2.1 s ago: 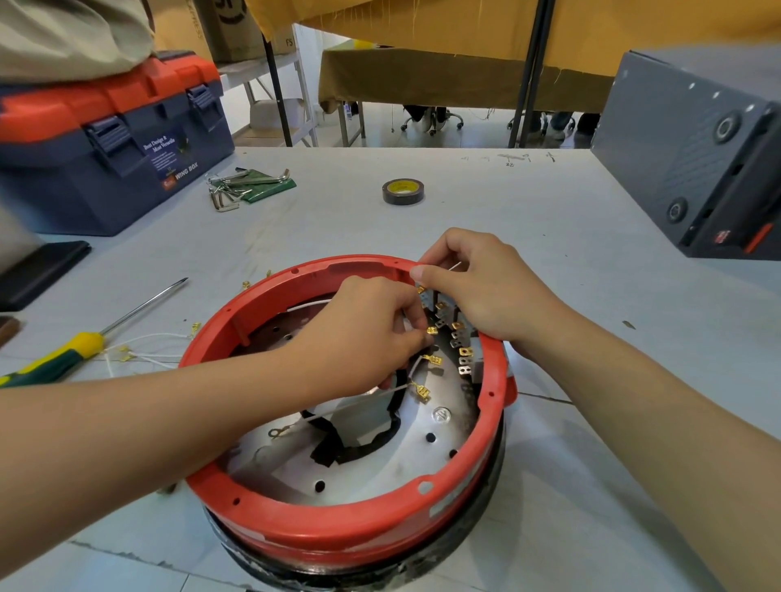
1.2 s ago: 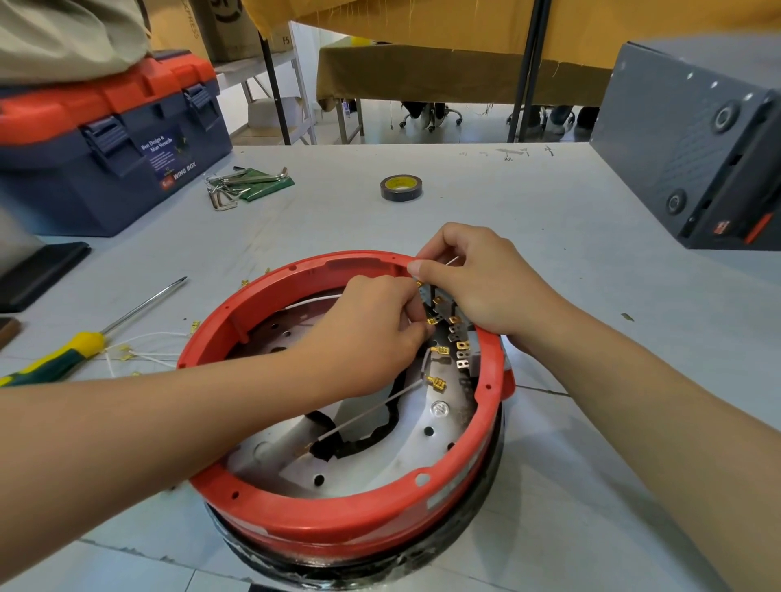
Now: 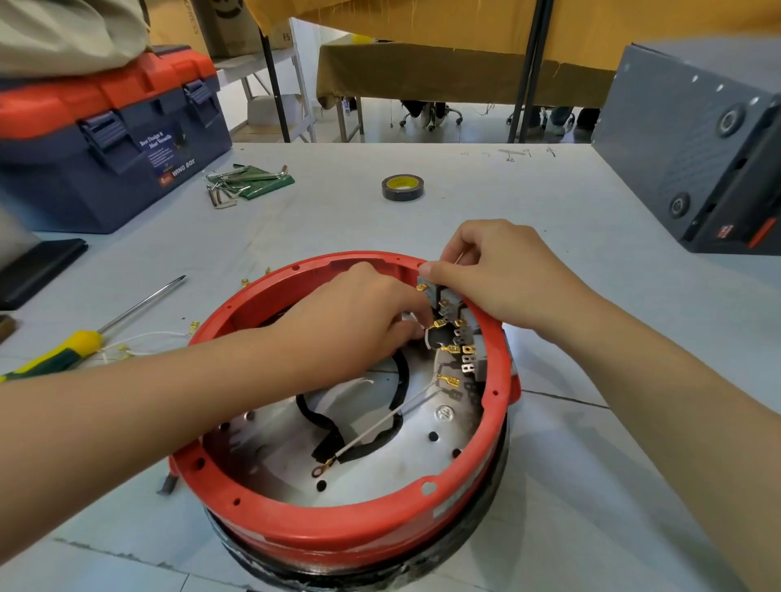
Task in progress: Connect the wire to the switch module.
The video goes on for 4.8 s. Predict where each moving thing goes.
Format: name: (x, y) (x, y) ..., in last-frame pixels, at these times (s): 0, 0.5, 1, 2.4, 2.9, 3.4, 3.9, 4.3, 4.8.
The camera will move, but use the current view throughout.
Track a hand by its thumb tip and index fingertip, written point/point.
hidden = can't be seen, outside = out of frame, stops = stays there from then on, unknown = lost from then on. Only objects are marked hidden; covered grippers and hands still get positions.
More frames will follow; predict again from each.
left hand: (425, 320)/(437, 318) (429, 317)/(434, 313) (431, 315)/(429, 316) (458, 350)/(452, 356) (447, 358)/(447, 358) (455, 344)/(438, 354) (454, 339)/(438, 354) (455, 341)/(446, 355) (440, 344)/(453, 347)
right hand: (415, 258)/(437, 263) (419, 260)/(447, 275) (418, 259)/(447, 276) (418, 260)/(443, 273) (420, 260)/(444, 272) (419, 260)/(444, 272) (420, 260)/(444, 273) (421, 260)/(445, 273) (433, 263)/(460, 291)

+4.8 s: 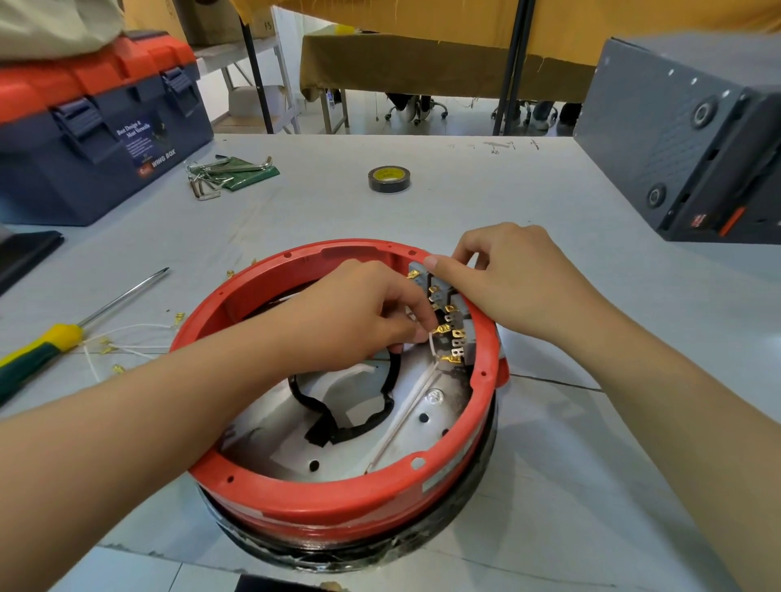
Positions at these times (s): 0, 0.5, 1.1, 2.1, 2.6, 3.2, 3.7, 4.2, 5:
long white wire with chained brass connectors: (438, 359) (441, 360) (441, 360) (429, 377) (422, 374) (387, 384) (376, 388) (413, 383) (429, 377)
left hand: (428, 330)/(441, 333) (429, 326)/(436, 328) (435, 322)/(444, 325) (467, 360)/(449, 364) (460, 361)/(444, 362) (440, 359)/(445, 365) (455, 356)/(440, 359) (450, 347)/(436, 353) (444, 347)/(444, 363)

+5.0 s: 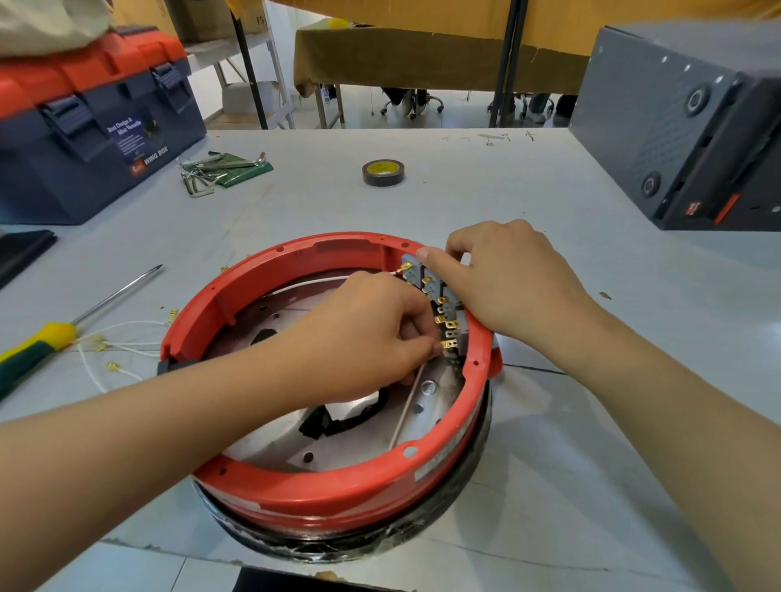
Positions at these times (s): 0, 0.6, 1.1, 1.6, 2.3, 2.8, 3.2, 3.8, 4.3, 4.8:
round red cooker base with switches: (330, 372) (331, 372) (332, 375) (329, 376) (374, 387) (393, 382) (396, 379) (394, 380) (395, 381) (385, 381)
long white wire with chained brass connectors: (422, 367) (430, 364) (433, 361) (450, 329) stops
short white wire with ring terminal: hidden hidden hidden hidden hidden (214, 264) (236, 273) (217, 242) (211, 258) (262, 221)
left hand: (438, 338)/(438, 354) (444, 337)/(444, 355) (443, 338)/(439, 358) (373, 297)/(384, 294) (326, 271)/(347, 238) (225, 270)/(232, 259) (229, 272)/(234, 263) (208, 251)/(222, 230) (202, 254)/(226, 230) (263, 227)/(276, 218)
right hand: (415, 237)/(448, 274) (414, 240)/(469, 278) (412, 240)/(467, 284) (402, 243)/(447, 268) (399, 242)/(422, 256) (356, 250)/(352, 239) (355, 253)/(352, 236) (351, 252)/(350, 237) (354, 253)/(352, 239) (405, 201)/(380, 215)

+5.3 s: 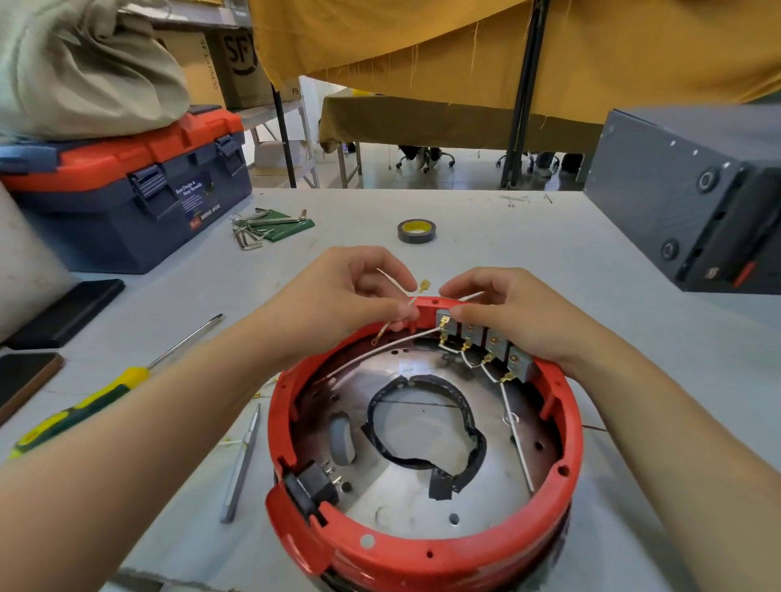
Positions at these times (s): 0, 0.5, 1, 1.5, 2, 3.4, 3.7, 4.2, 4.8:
short white wire with ring terminal: (402, 303) (413, 311) (413, 311) (437, 316) (456, 324) (441, 373) (447, 373) (442, 377) (460, 351)
left hand: (410, 311)/(413, 294) (412, 316)/(427, 304) (416, 312)/(428, 311) (439, 318)/(437, 324) (460, 335)/(453, 335) (473, 336)/(467, 346) (482, 343)/(468, 347) (470, 330)/(467, 343) (471, 325)/(466, 337)
right hand: (449, 307)/(438, 294) (449, 308)/(435, 294) (457, 306)/(444, 293) (458, 305)/(445, 291) (467, 301)/(447, 293) stops

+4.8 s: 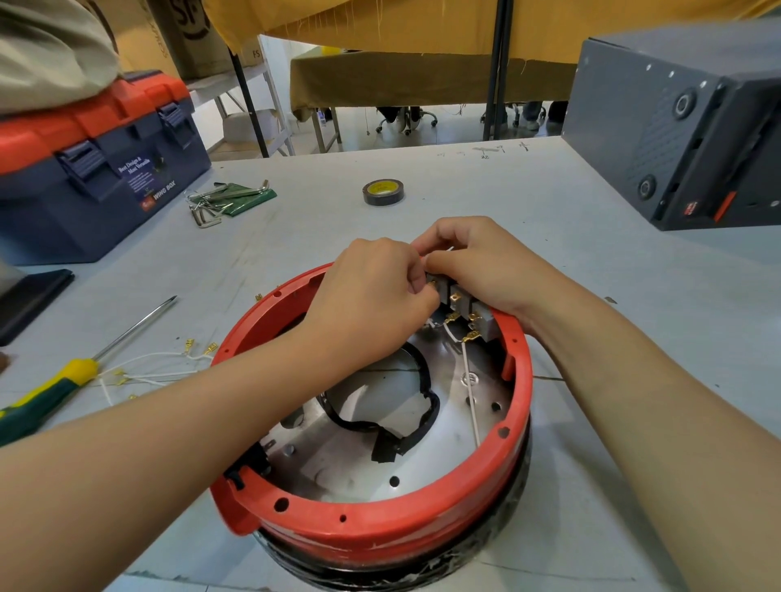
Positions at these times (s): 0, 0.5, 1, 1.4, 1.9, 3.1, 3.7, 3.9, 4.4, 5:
round red cooker base with switches: (372, 398) (372, 398) (372, 397) (373, 396) (398, 396) (410, 394) (397, 392) (389, 393) (374, 401) (368, 394)
short white wire with ring terminal: (415, 311) (431, 287) (433, 285) (389, 329) stops
white wire with two brass spade connectors: hidden hidden hidden hidden (249, 291) (235, 255) (320, 244) (379, 287) (442, 321) (445, 318)
left hand: (426, 283)/(422, 296) (426, 286)/(422, 299) (430, 279)/(424, 294) (409, 267)/(400, 287) (256, 296)/(268, 288) (231, 250)/(232, 259) (315, 245)/(319, 251) (377, 267)/(374, 273) (435, 297)/(441, 306) (436, 295)/(432, 309)
right hand: (427, 263)/(403, 258) (419, 246)/(438, 263) (417, 245)/(435, 261) (419, 245)/(436, 259) (421, 250)/(418, 258) (420, 251)/(416, 259) (420, 249)/(419, 258) stops

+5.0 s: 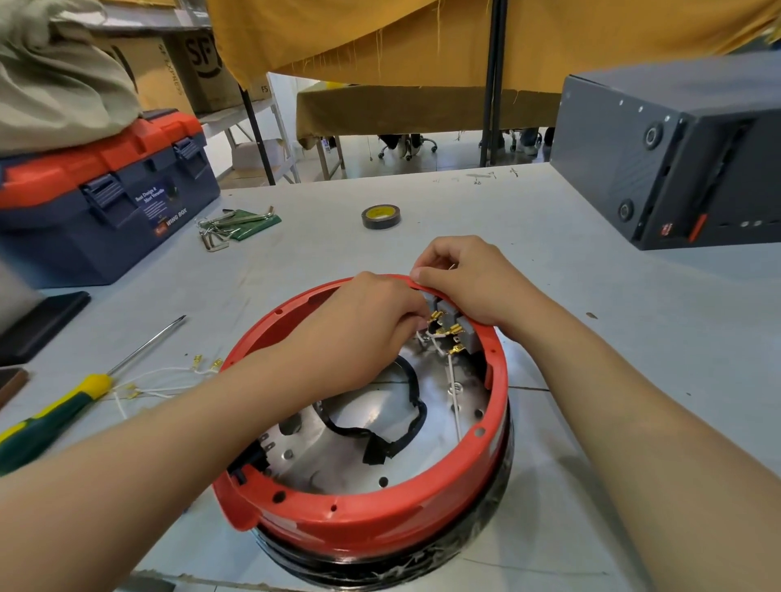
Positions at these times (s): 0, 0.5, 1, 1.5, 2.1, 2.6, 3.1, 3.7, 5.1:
white wire with two brass spade connectors: (432, 332) (431, 333) (422, 333) (410, 326) (425, 335) (429, 352) (434, 349) (440, 345) (442, 342)
left hand: (423, 311)/(421, 324) (426, 313)/(430, 321) (415, 320)/(416, 328) (412, 335)/(400, 337) (422, 334)/(430, 323) (423, 335)/(425, 333) (421, 333)/(415, 333) (420, 330)/(419, 334) (433, 316)/(432, 331)
right hand: (411, 269)/(411, 274) (411, 269)/(409, 274) (410, 266)/(410, 273) (410, 268)/(409, 272) (409, 268)/(410, 273) (411, 267)/(410, 273) (413, 267)/(410, 273) (414, 268)/(410, 273) (440, 238)/(443, 257)

